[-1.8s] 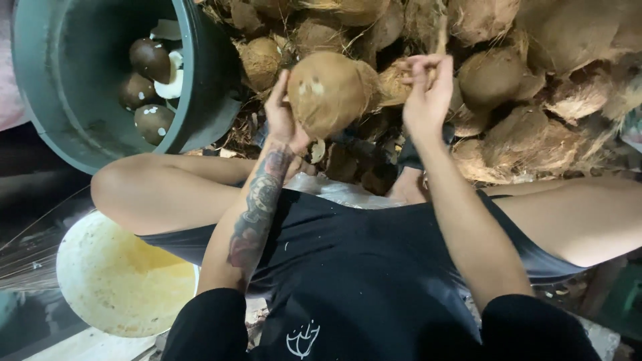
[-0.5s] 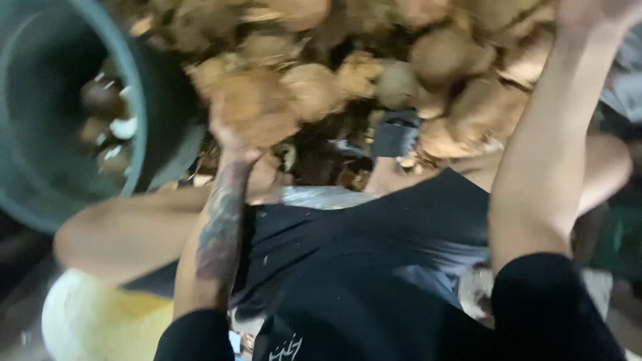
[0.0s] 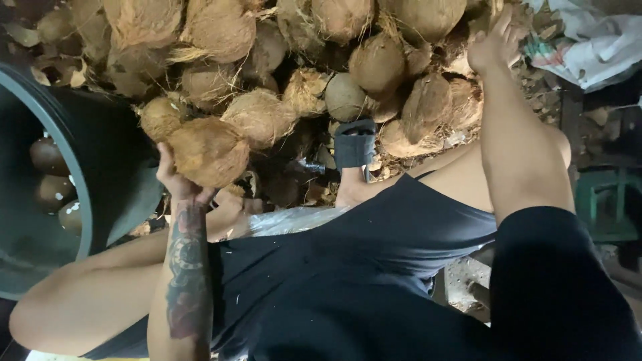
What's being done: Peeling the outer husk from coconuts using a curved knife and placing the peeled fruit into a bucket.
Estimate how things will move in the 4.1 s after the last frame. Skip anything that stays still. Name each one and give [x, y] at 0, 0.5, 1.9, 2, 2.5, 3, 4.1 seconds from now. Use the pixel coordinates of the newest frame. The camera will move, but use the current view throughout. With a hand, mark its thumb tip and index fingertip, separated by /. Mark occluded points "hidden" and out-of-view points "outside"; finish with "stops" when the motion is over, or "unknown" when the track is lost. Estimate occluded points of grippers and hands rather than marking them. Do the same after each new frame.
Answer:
brown coconut with white chipped spots: [209, 151] [186, 153] [199, 154] [198, 151] [200, 147] [209, 155] [199, 151]
curved knife: [311, 166] [288, 174] [236, 202] [216, 202] [231, 188] [260, 177] [264, 180]
left hand: [159, 138]/[191, 119] [138, 149]/[170, 126] [152, 149]/[183, 131] [152, 152]/[182, 134] [152, 151]/[181, 128] [161, 150]/[189, 128] [160, 149]/[180, 127]
right hand: [476, 32]/[512, 5] [303, 174]/[304, 156] [282, 219]/[287, 221] [274, 233]/[281, 238] [285, 213]/[290, 214] [296, 194]/[299, 198] [298, 198]/[303, 203]

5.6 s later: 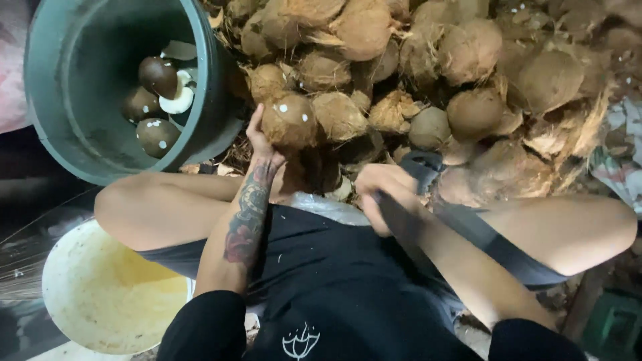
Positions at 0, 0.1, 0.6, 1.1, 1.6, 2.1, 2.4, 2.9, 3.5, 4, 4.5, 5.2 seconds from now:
brown coconut with white chipped spots: [289, 120] [282, 114] [292, 117] [294, 116] [298, 122] [300, 116] [294, 113] [298, 111] [290, 113] [292, 115] [295, 119] [292, 115]
curved knife: [406, 221] [334, 144] [349, 166] [410, 227] [438, 210] [510, 209] [353, 141] [363, 147] [348, 146] [335, 139] [372, 166] [363, 154]
left hand: [263, 102]/[284, 95] [254, 100]/[275, 88] [266, 98]/[290, 96] [268, 99]/[289, 94] [278, 102]/[297, 102] [278, 101]/[297, 100] [268, 100]/[290, 94] [268, 98]/[289, 93] [261, 101]/[285, 92] [271, 102]/[290, 93] [269, 97]/[291, 99] [256, 93]/[284, 87]
right hand: [356, 197]/[361, 196] [347, 191]/[355, 192] [352, 183]/[354, 183] [355, 192]/[359, 194] [360, 185]/[361, 186] [366, 185]/[364, 193] [365, 178]/[368, 181] [363, 181]/[367, 183] [361, 184]/[368, 189] [364, 186]/[368, 186] [366, 188]/[367, 189] [366, 188]/[368, 192]

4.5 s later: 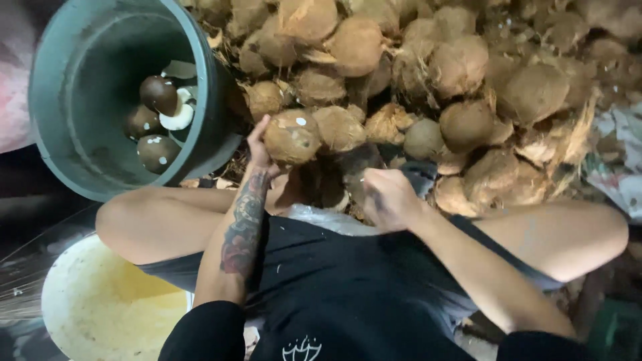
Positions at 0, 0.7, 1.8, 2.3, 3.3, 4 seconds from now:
curved knife: [367, 180] [359, 169] [349, 162] [366, 179] [509, 196] [342, 166]
left hand: [266, 116]/[288, 117] [254, 112]/[281, 106] [261, 109]/[280, 103] [274, 117]/[285, 110] [274, 108]/[292, 111] [285, 116]/[294, 111]
right hand: [362, 201]/[363, 203] [363, 202]/[365, 206] [353, 194]/[352, 190] [341, 190]/[345, 191] [362, 201]/[371, 214] [355, 192]/[357, 193]

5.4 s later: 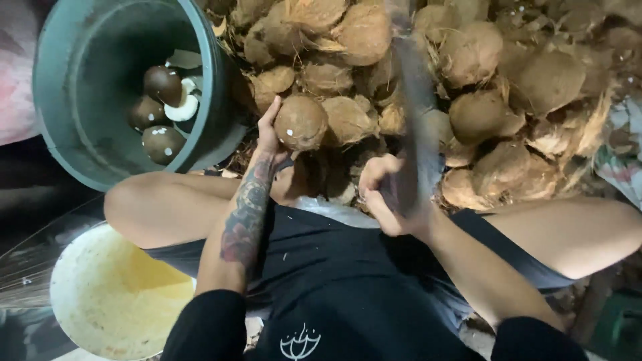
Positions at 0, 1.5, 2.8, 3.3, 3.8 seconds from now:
brown coconut with white chipped spots: [300, 123] [291, 108] [304, 121] [295, 116] [285, 113]
curved knife: [414, 120] [564, 194] [538, 127] [328, 147] [378, 159]
left hand: [276, 96]/[301, 98] [268, 95]/[282, 88] [273, 99]/[304, 99] [270, 94]/[288, 88] [258, 96]/[278, 90]
right hand: [362, 183]/[362, 194] [373, 212]/[383, 214] [397, 180]/[413, 185] [348, 198]/[349, 191] [352, 178]/[355, 178]

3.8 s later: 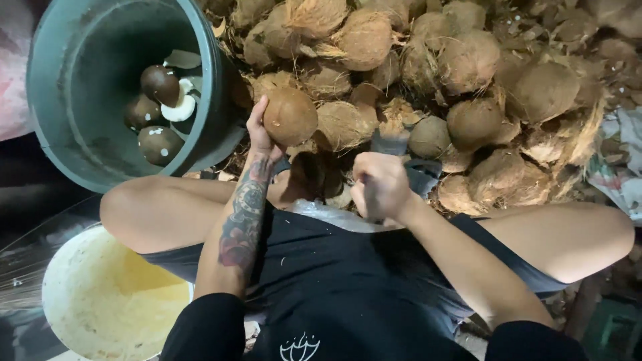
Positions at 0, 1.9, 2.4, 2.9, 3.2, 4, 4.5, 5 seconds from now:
brown coconut with white chipped spots: [290, 116] [102, 122] [123, 115] [131, 110] [114, 123] stops
curved knife: [381, 165] hidden hidden [412, 77] [404, 75] [402, 79] [440, 85] [347, 152]
fibrous tan coconut: [344, 124] [344, 124] [344, 124] [344, 124] [344, 124] [345, 123] [329, 105] [301, 113]
left hand: [263, 99]/[282, 93] [121, 116]/[80, 105] [133, 126]/[109, 100] [136, 92]/[130, 97] [193, 71]/[185, 64] [343, 103]/[322, 122] [285, 82]/[317, 85] [263, 104]/[283, 97]

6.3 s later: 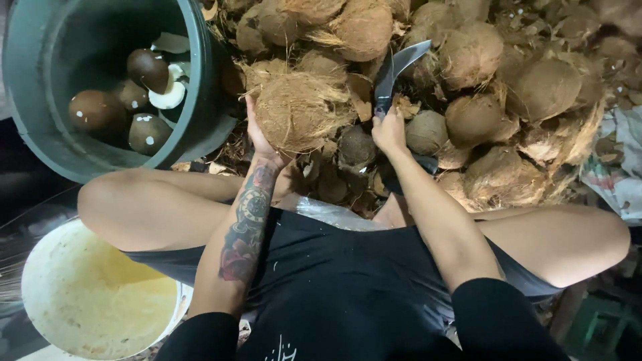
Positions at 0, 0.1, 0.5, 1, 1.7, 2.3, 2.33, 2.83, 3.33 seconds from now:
fibrous tan coconut: [298, 111] [300, 115] [325, 130] [311, 151] [323, 143] [321, 143] [321, 143] [326, 156] [301, 120]
long strip of husk fibre: hidden hidden hidden [346, 139] [447, 78] hidden hidden hidden hidden
tuft of husk fibre: hidden hidden hidden hidden hidden hidden hidden [363, 162] [507, 71]
left hand: [246, 98]/[279, 83] [250, 96]/[286, 85] [296, 89]/[333, 103] [285, 142]/[331, 123] [311, 128]/[354, 106] [316, 103]/[327, 109] [317, 107]/[329, 112] [326, 139]/[348, 123] [272, 90]/[301, 92]
right hand: [376, 118]/[392, 109] [378, 111]/[384, 110] [366, 103]/[349, 140] [413, 70]/[379, 120] [581, 56]/[524, 78] [310, 116]/[306, 126] [314, 110]/[311, 132] [399, 77]/[372, 138] [533, 91]/[487, 61]

